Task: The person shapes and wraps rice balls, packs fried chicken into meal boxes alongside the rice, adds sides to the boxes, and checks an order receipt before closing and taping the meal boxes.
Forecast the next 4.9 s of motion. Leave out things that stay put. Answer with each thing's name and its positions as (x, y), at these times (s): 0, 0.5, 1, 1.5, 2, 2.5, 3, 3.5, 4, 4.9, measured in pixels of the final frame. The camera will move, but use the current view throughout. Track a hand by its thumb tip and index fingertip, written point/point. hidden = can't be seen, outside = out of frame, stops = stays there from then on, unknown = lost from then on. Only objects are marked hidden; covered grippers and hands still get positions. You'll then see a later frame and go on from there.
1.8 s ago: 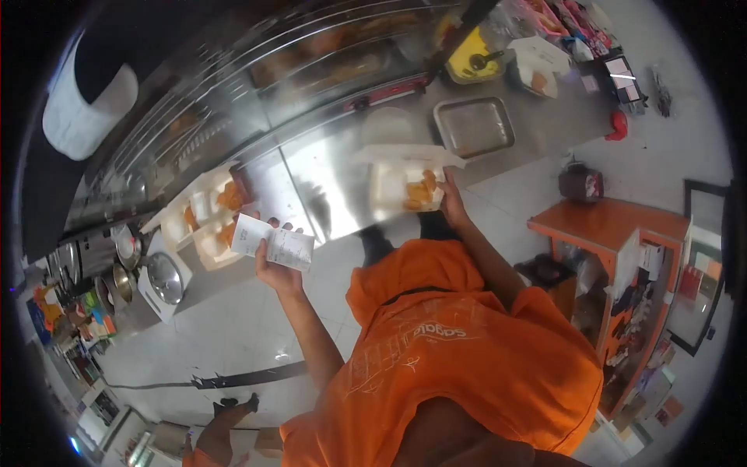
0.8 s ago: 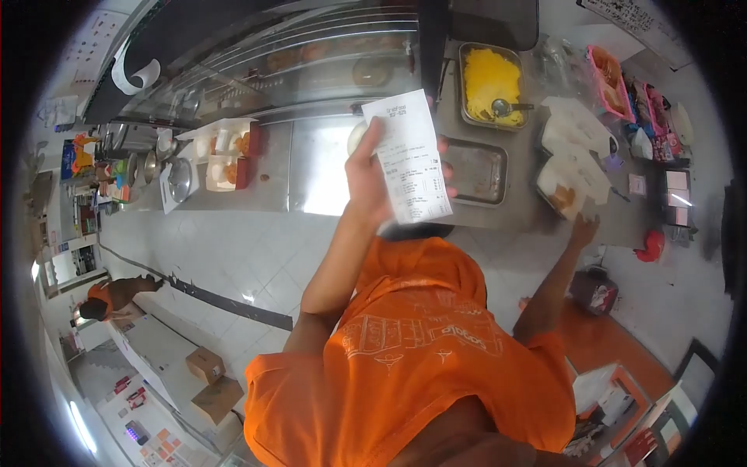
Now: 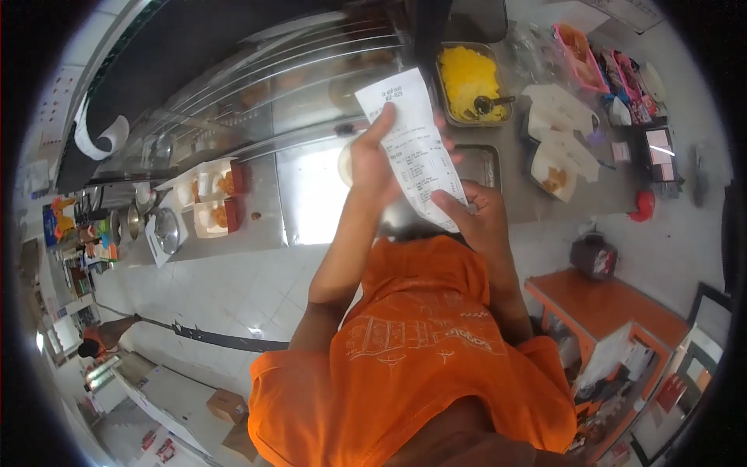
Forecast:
white paper order receipt: (413, 149) (462, 121) (510, 163) (495, 138) (491, 139) (479, 167) (485, 161) (484, 149) (478, 142) (479, 143)
black serving scoop: (488, 104) (488, 104) (488, 103) (477, 79) (491, 110) (527, 111) (572, 188) (534, 130) (486, 86) (484, 86)
left hand: (382, 105)/(430, 103) (447, 95)/(486, 97) (503, 148)/(511, 148) (486, 126)/(482, 122) (481, 126)/(483, 122) (475, 151)/(474, 145) (484, 145)/(485, 142) (480, 134)/(481, 129) (471, 129)/(471, 125) (472, 131)/(476, 128)
right hand: (438, 198)/(434, 189) (492, 166)/(482, 164) (503, 101)/(499, 94) (492, 89)/(479, 73) (510, 115)/(508, 110) (545, 117)/(539, 117) (577, 206)/(578, 189) (547, 141)/(546, 123) (487, 107)/(480, 91) (493, 103)/(485, 82)

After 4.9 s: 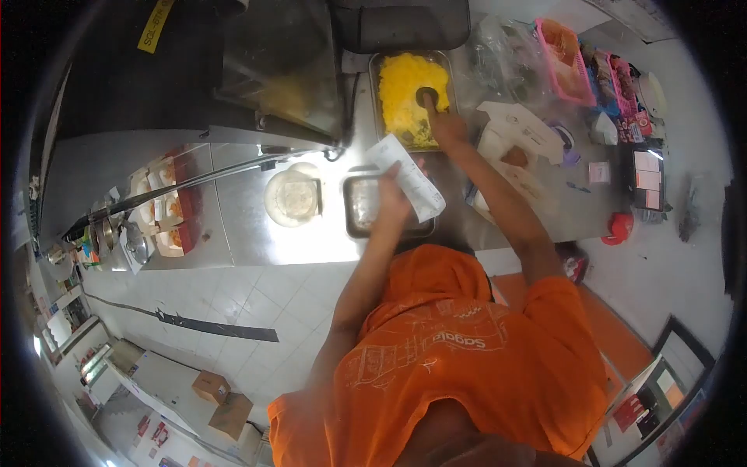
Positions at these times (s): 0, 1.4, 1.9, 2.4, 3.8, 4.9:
white paper order receipt: (407, 177) (499, 171) (476, 205) (465, 188) (525, 132) (526, 190)
black serving scoop: (427, 100) (532, 145) (515, 176) (523, 171) hidden hidden
left hand: (399, 165)/(408, 158) (495, 171)/(495, 169) (475, 206)/(472, 205) (467, 187)/(470, 182) (478, 97)/(530, 88) (475, 147)/(538, 124)
right hand: (435, 123)/(428, 97) (556, 148)/(544, 144) (532, 193)/(531, 172) (535, 195)/(540, 174) (531, 79)/(533, 77) (546, 67)/(550, 55)

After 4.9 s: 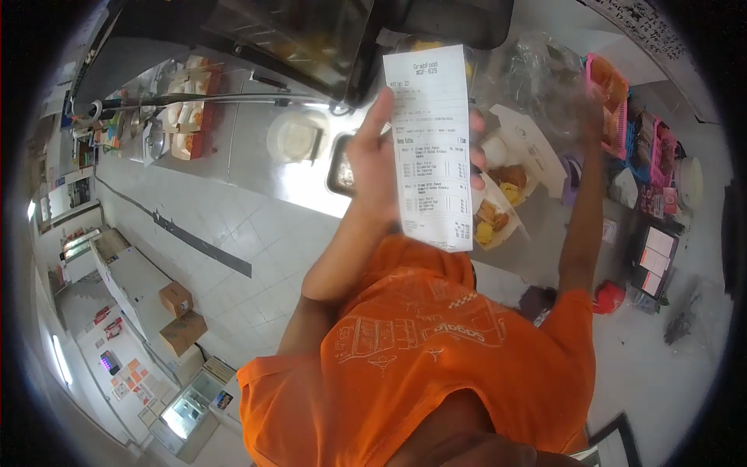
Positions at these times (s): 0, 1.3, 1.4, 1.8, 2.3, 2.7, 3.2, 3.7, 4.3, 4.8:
white paper order receipt: (432, 148) (362, 194) (365, 194) (417, 189) (521, 201) (541, 189) (541, 193) (504, 206) (461, 226) (445, 220)
small brown sauce packet: hidden hidden hidden hidden hidden hidden (636, 146) (647, 148) (496, 187) (493, 188)
left hand: (378, 90)/(462, 84) (326, 147)/(407, 136) (333, 154)/(405, 141) (397, 172)/(429, 145) (522, 184)/(514, 166) (547, 181)/(531, 158) (547, 184)/(532, 162) (503, 194)/(499, 178) (459, 213)/(457, 196) (441, 215)/(434, 209)
right hand: (578, 97)/(587, 89) (504, 242)/(506, 236) (504, 238)/(506, 234) (521, 214)/(521, 212) (644, 157)/(647, 156) (651, 157)/(653, 156) (649, 153)/(650, 154) (657, 160)/(656, 156) (522, 209)/(522, 200) (575, 245)/(579, 240)

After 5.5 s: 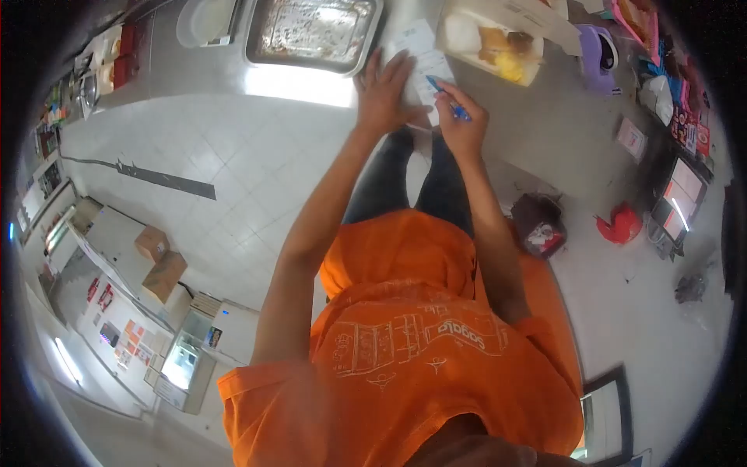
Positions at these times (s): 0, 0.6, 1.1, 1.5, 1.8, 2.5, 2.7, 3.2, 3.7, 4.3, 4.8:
white paper order receipt: (425, 70) (424, 70) (425, 69) (426, 70) (428, 71) (430, 74) (430, 73) (456, 115) stops
orange Mang Katsu meal box: (490, 46) (490, 46) (490, 46) (490, 46) (490, 46) (490, 46) (490, 46) (475, 58) (468, 58) (466, 68) (470, 69)
blue pen: (448, 99) (444, 92) (455, 95) (451, 99) (462, 107) (550, 124) (573, 101) stops
left hand: (426, 110)/(413, 61) (425, 111)/(407, 58) (427, 114)/(407, 58) (427, 120)/(418, 63) (428, 120)/(418, 64) (429, 121)/(421, 65) (430, 123)/(431, 71) (441, 148)/(462, 125) (448, 83)/(463, 48) (443, 86)/(471, 64) (449, 49)/(432, 39)
right hand: (440, 97)/(437, 84) (435, 90)/(434, 80) (440, 95)/(437, 85) (443, 100)/(440, 89) (447, 109)/(444, 98) (532, 122)/(545, 113) (518, 101)/(537, 86) (470, 90)/(470, 84) (506, 95)/(510, 60) (500, 103)/(501, 71) (519, 83)/(518, 81)

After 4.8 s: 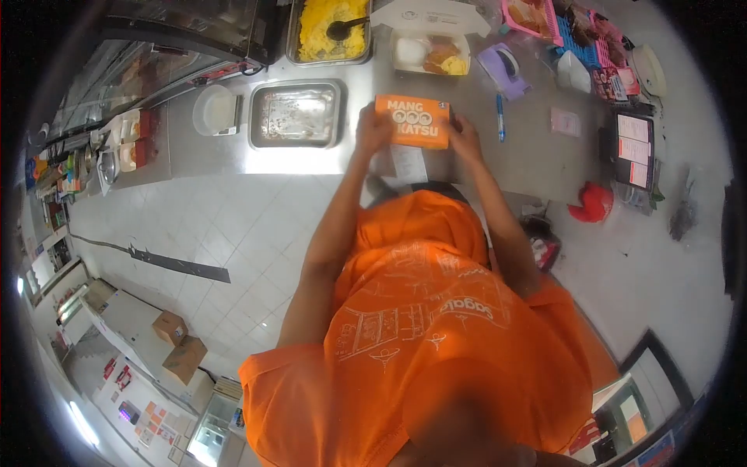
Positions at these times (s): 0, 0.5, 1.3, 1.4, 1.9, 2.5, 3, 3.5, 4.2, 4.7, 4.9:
left hand: (390, 112)/(379, 108) (380, 112)/(376, 125) (390, 143)/(409, 114) (391, 144)/(409, 115) (406, 149)/(408, 119) (424, 135)/(429, 115) (423, 135)/(427, 115) (417, 137)/(422, 111) (432, 65)/(430, 45) (423, 65)/(426, 42) (427, 77)/(414, 50)
right hand: (443, 118)/(446, 118) (448, 116)/(449, 118) (449, 149)/(443, 130) (449, 149)/(446, 133) (449, 150)/(452, 150) (522, 84)/(519, 87) (494, 116)/(494, 118) (421, 136)/(428, 141) (459, 60)/(460, 45) (454, 63)/(447, 43) (445, 74)/(463, 44)

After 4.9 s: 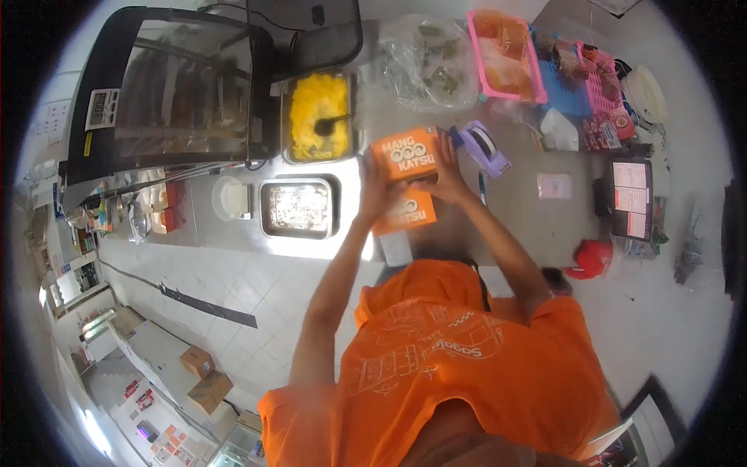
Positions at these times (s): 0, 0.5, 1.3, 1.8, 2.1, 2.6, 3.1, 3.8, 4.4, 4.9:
orange Mang Katsu meal box: (407, 154) (412, 154) (416, 157) (416, 158) (417, 140) (414, 138) stops
left hand: (401, 176)/(387, 151) (376, 155)/(377, 157) (393, 185)/(396, 150) (412, 184)/(415, 168) (421, 171)/(419, 154) (420, 163)/(418, 149) (416, 163)/(413, 139) (397, 154)/(389, 149) (373, 251)/(378, 254) (388, 247)/(393, 228)
right hand: (418, 172)/(433, 136) (440, 141)/(444, 147) (443, 175)/(436, 157) (469, 177)/(465, 163) (501, 161)/(501, 160) (506, 180)/(510, 181) (417, 155)/(423, 155) (439, 174)/(443, 175) (395, 253)/(400, 257) (499, 161)/(501, 159)

